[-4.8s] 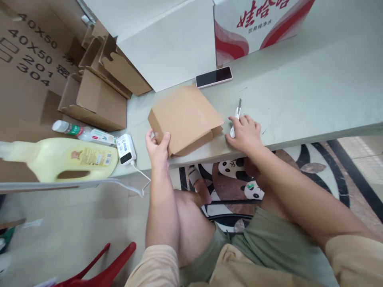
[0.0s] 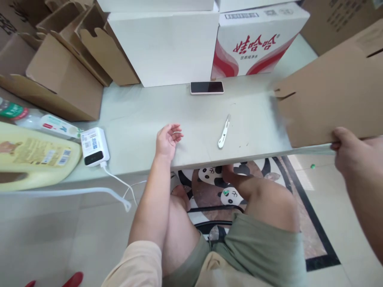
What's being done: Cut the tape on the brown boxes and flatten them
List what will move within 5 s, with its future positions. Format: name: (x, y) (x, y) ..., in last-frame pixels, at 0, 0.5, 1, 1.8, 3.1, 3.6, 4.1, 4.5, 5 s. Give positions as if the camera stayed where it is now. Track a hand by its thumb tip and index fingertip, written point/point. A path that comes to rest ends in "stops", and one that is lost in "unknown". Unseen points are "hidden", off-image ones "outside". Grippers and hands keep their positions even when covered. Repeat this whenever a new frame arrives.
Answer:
brown cardboard box: (335, 92) (253, 24) (253, 24) (253, 24) (253, 24) (253, 24) hidden hidden hidden
brown cardboard box: (57, 80) (57, 80) (57, 80) (57, 80) (91, 82) (189, 115) (191, 130) (176, 124) (176, 101)
left hand: (171, 124)/(177, 126) (169, 120)/(177, 123) (152, 125)/(161, 129) (127, 126)/(137, 128) (112, 139)/(116, 143) (109, 128)/(119, 116) (145, 120)/(148, 117) (132, 122)/(139, 115) (154, 120)/(166, 118)

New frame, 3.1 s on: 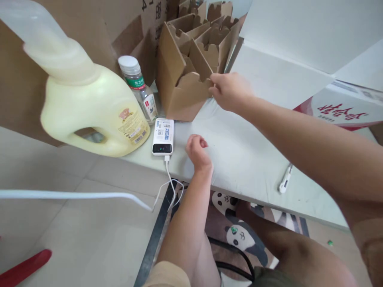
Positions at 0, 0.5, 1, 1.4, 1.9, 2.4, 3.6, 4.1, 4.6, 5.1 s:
brown cardboard box: (186, 76) (265, 143) (251, 155) (228, 141) (247, 123) (253, 144) (261, 155) (267, 158) (267, 160) (271, 164)
white utility knife: (286, 179) (286, 179) (286, 179) (286, 179) (286, 179) (286, 179) outside (350, 183) (332, 182) outside
left hand: (197, 136)/(200, 141) (220, 130)/(224, 122) (260, 139)/(248, 134) (230, 131)/(234, 127) (249, 138)/(247, 138) (257, 154)/(241, 159) (291, 171)/(290, 162) (307, 186)/(306, 172) (306, 186)/(301, 173) (301, 185)/(295, 172)
right hand: (208, 89)/(211, 93) (329, 158)/(311, 142) (309, 166)/(308, 154) (316, 173)/(308, 156) (324, 184)/(307, 158) (324, 183)/(307, 171) (360, 169)/(365, 172) (326, 169)/(307, 158) (311, 167)/(298, 161) outside/(378, 226)

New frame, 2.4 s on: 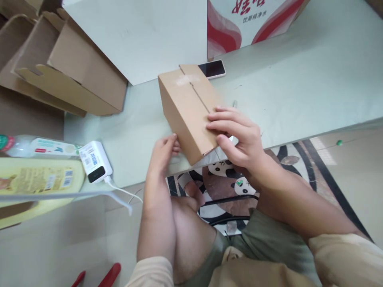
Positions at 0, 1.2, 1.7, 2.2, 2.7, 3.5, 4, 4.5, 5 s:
brown cardboard box: (193, 112) (191, 124) (194, 125) (196, 127) (204, 128) (205, 128) (205, 127) (204, 129) (181, 125)
white utility knife: (235, 106) (269, 109) (224, 130) (220, 133) (255, 161) (287, 183) (306, 192) (247, 128) (232, 111)
left hand: (177, 131)/(180, 139) (179, 146)/(191, 128) (200, 151)/(208, 130) (202, 151)/(208, 133) (197, 153)/(205, 133) (196, 152)/(206, 133) (196, 152)/(205, 132) (190, 150)/(202, 132) (160, 138)/(165, 130)
right hand: (217, 137)/(202, 131) (239, 99)/(253, 97) (195, 128)/(191, 119) (194, 128)/(191, 125) (280, 159)/(257, 166) (265, 159)/(256, 173) (266, 162)/(257, 177) unknown

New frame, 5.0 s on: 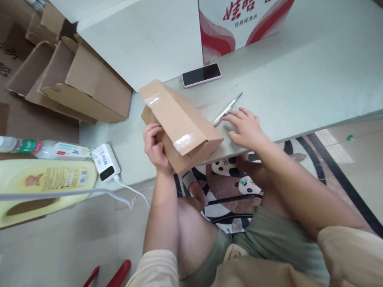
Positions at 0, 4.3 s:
brown cardboard box: (180, 126) (184, 113)
right hand: (230, 133)/(221, 119) (210, 143)/(202, 128)

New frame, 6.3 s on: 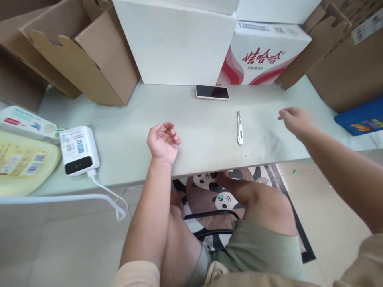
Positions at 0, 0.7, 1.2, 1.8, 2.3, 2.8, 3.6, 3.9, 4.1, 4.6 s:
brown cardboard box: (87, 54) (87, 54) (92, 63) (212, 140) (212, 148) (211, 143) (193, 119) (208, 119) (210, 118) (210, 125)
left hand: (159, 125)/(171, 127) (131, 131)/(139, 132) (129, 128)/(135, 130) (156, 121)/(162, 120) (188, 117)/(181, 110) (173, 119)/(178, 119) (164, 122)/(171, 123) (170, 125)/(186, 137) (179, 129)/(186, 141) (182, 129)/(185, 149)
right hand: (280, 111)/(277, 117) (177, 111)/(175, 104) (98, 65)/(101, 73) (243, 137)/(230, 138) (243, 153)/(237, 144) (255, 157)/(251, 135) (227, 163)/(228, 134) (231, 159)/(240, 128) (239, 156)/(244, 127) (243, 153)/(235, 132)

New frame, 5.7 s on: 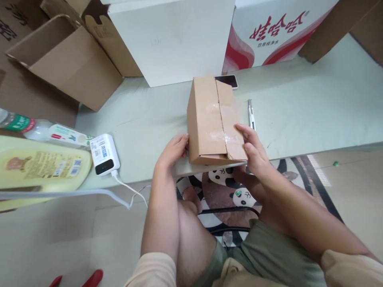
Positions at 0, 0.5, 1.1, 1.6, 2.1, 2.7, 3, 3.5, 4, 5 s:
brown cardboard box: (214, 121) (214, 121) (217, 119) (206, 122) (190, 122) (185, 120) (193, 115) (197, 112) stops
left hand: (192, 135)/(190, 146) (192, 135)/(191, 146) (201, 124)/(201, 106) (188, 133)/(192, 126) (167, 135)/(171, 130) (157, 131)/(156, 126) (164, 128)/(162, 124) (169, 125)/(166, 123) stops
right hand: (244, 144)/(234, 127) (244, 143)/(233, 127) (245, 144)/(234, 128) (242, 146)/(233, 124) (222, 147)/(214, 136) (218, 149)/(211, 135) (223, 145)/(214, 129) (225, 143)/(219, 125) stops

